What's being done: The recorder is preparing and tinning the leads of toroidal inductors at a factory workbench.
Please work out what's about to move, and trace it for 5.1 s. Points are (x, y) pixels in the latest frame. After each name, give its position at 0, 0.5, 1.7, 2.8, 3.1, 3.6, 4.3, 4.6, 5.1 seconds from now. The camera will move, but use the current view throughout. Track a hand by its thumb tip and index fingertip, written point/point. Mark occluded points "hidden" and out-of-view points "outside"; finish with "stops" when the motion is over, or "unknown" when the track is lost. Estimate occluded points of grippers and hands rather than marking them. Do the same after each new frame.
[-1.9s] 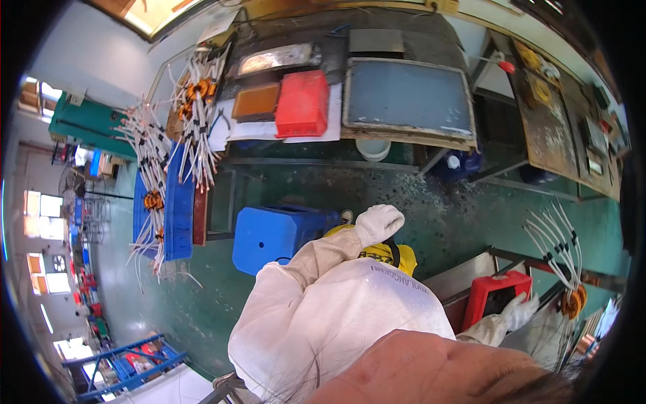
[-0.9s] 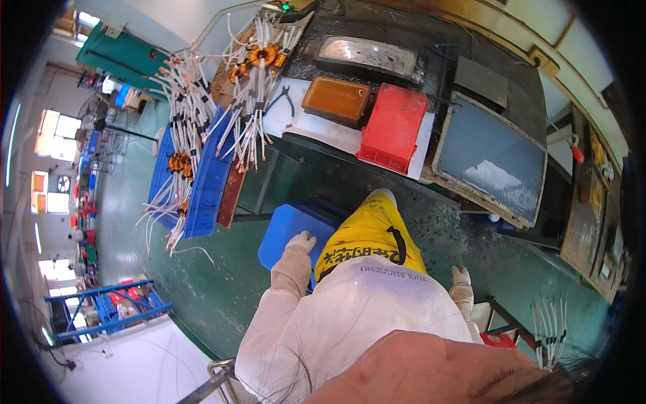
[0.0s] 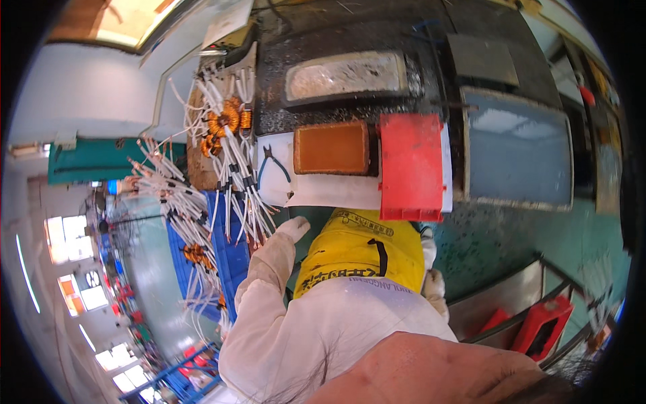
copper toroidal inductor with white leads: (224, 118) (224, 118) (224, 118) (224, 118) (224, 118) (224, 118) (229, 114) (240, 107) (229, 107)
left hand: (310, 229)/(307, 225) (289, 229)/(286, 224) (266, 200)/(269, 190) (297, 275)/(295, 270) (309, 271)/(305, 268) (291, 216)/(290, 207) (244, 130)/(238, 124) (257, 121)/(248, 121) (240, 120)/(244, 117)
right hand: (429, 273)/(432, 271) (447, 315)/(453, 313) (445, 256)/(456, 249) (425, 283)/(426, 277) (406, 293)/(409, 288) (347, 290)/(343, 284) (391, 245)/(396, 228) (368, 247)/(373, 231) (374, 241)/(377, 227)

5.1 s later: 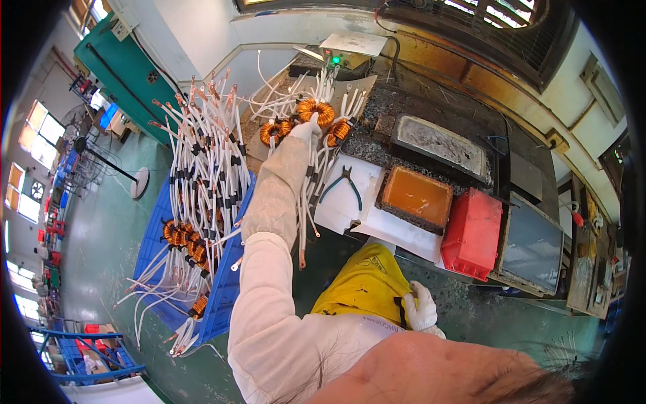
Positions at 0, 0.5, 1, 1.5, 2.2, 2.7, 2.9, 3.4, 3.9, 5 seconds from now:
copper toroidal inductor with white leads: (315, 113) (330, 117) (438, 324) (425, 337) (426, 318) (428, 313) (428, 316) (426, 323) (424, 331) (435, 327)
left hand: (318, 131)/(322, 131) (325, 161)/(327, 146) (406, 298)/(426, 292) (401, 315)/(415, 312) (406, 301)/(421, 300) (381, 332)/(391, 323) (377, 286)/(382, 279) (380, 268)/(381, 286) (398, 294)/(385, 300) (376, 236)/(384, 223)
right hand: (408, 297)/(415, 285) (452, 278)/(459, 263) (479, 324)/(507, 294) (515, 372)/(513, 361) (456, 340)/(468, 329) (422, 325)/(437, 310) (421, 327)/(436, 313) (438, 332)/(439, 321) (418, 324)/(418, 307) (431, 332)/(441, 318)

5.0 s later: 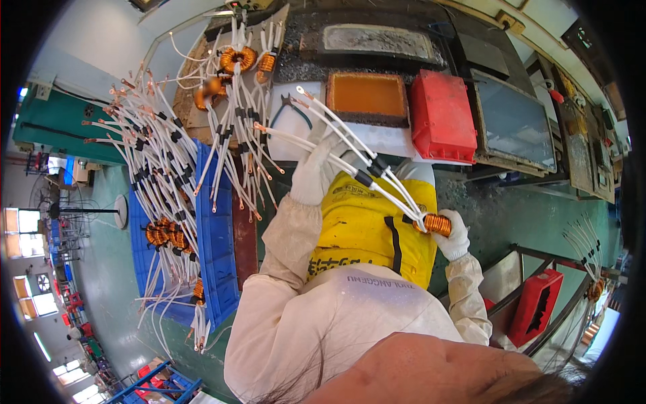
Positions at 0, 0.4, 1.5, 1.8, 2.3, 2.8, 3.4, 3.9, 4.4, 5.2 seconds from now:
left hand: (326, 142)/(333, 128) (323, 159)/(333, 154) (306, 157)/(327, 149) (279, 153)/(296, 150) (303, 161)/(312, 161) (333, 152)/(353, 147) (286, 118)/(303, 121) (312, 172)/(330, 165) (323, 167)/(335, 161) (345, 148)/(359, 154)

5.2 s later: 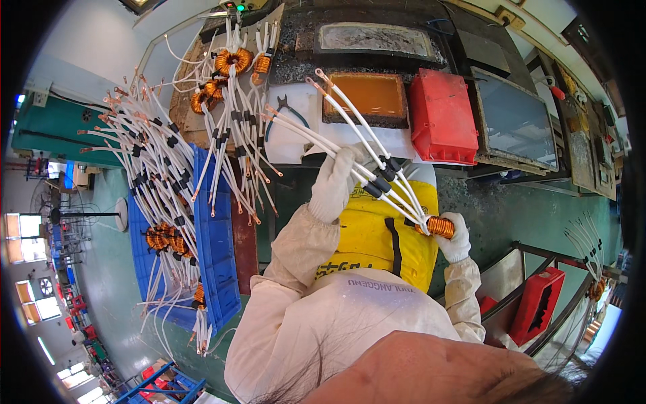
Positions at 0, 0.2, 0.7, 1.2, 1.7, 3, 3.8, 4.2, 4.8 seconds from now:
copper toroidal inductor with white leads: (438, 226) (436, 227) (436, 230) (433, 233) (433, 237) (413, 233) stops
left hand: (344, 153)/(359, 158) (347, 151)/(359, 150) (355, 161)/(368, 155) (374, 151)/(383, 147) (382, 151)/(391, 145) (271, 203)/(290, 223) (321, 166)/(339, 184) (266, 210)/(292, 200) (319, 213)/(339, 213)
right hand: (438, 235)/(443, 219) (436, 236)/(442, 220) (435, 238)/(442, 222) (434, 241)/(441, 226) (428, 246)/(440, 229) (371, 211)/(366, 222) (365, 234)/(361, 243) (368, 227)/(362, 235) (363, 222)/(358, 225)

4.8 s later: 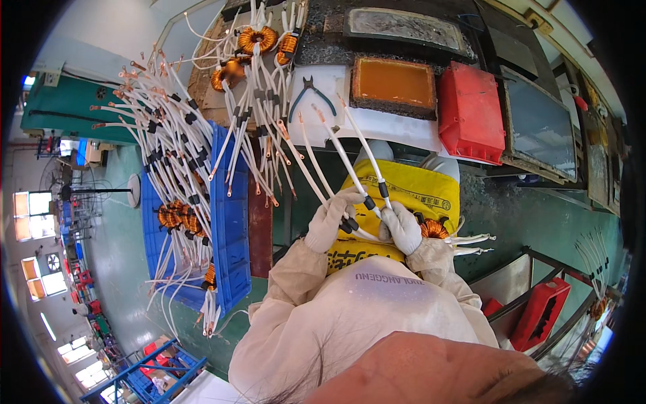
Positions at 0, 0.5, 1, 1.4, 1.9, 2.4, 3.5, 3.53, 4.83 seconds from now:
copper toroidal inductor with white leads: (432, 229) (436, 231) (432, 239) (429, 238) (436, 237) (438, 253) (464, 258) stops
left hand: (343, 200)/(362, 201) (335, 189)/(360, 193) (334, 181)/(356, 186) (338, 174)/(364, 181) (341, 171)/(364, 170) (373, 156)/(396, 159) (409, 135)/(424, 132) stops
right hand: (385, 212)/(379, 215) (394, 228)/(394, 217) (452, 264)/(448, 244) (437, 255)/(431, 239) (442, 252)/(440, 232) (441, 261)/(445, 244) (463, 272)/(470, 251) (463, 272)/(470, 250) (464, 270)/(471, 244)

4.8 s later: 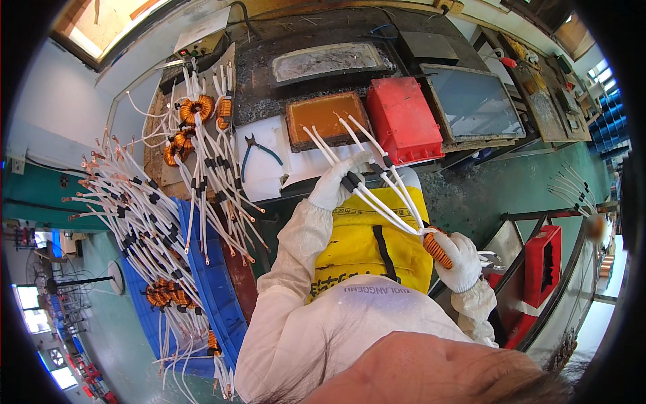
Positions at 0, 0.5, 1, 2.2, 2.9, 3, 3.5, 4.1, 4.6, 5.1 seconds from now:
copper toroidal inductor with white leads: (435, 247) (436, 248) (433, 243) (441, 168) (438, 145) (437, 144) (435, 140) (435, 137) stops
left hand: (351, 160)/(368, 156) (352, 160)/(369, 157) (352, 145)/(371, 143) (352, 63)/(368, 60) (340, 62)/(352, 63) (339, 61)/(347, 64) (329, 64)/(336, 66) (329, 72)/(337, 73) (328, 73)/(338, 75) (361, 74)/(351, 59)
right hand: (443, 261)/(440, 236) (443, 262)/(439, 237) (437, 256)/(436, 233) (440, 180)/(444, 154) (441, 158)/(440, 129) (440, 156)/(437, 127) (440, 155)/(436, 125) (441, 151)/(436, 121) unknown

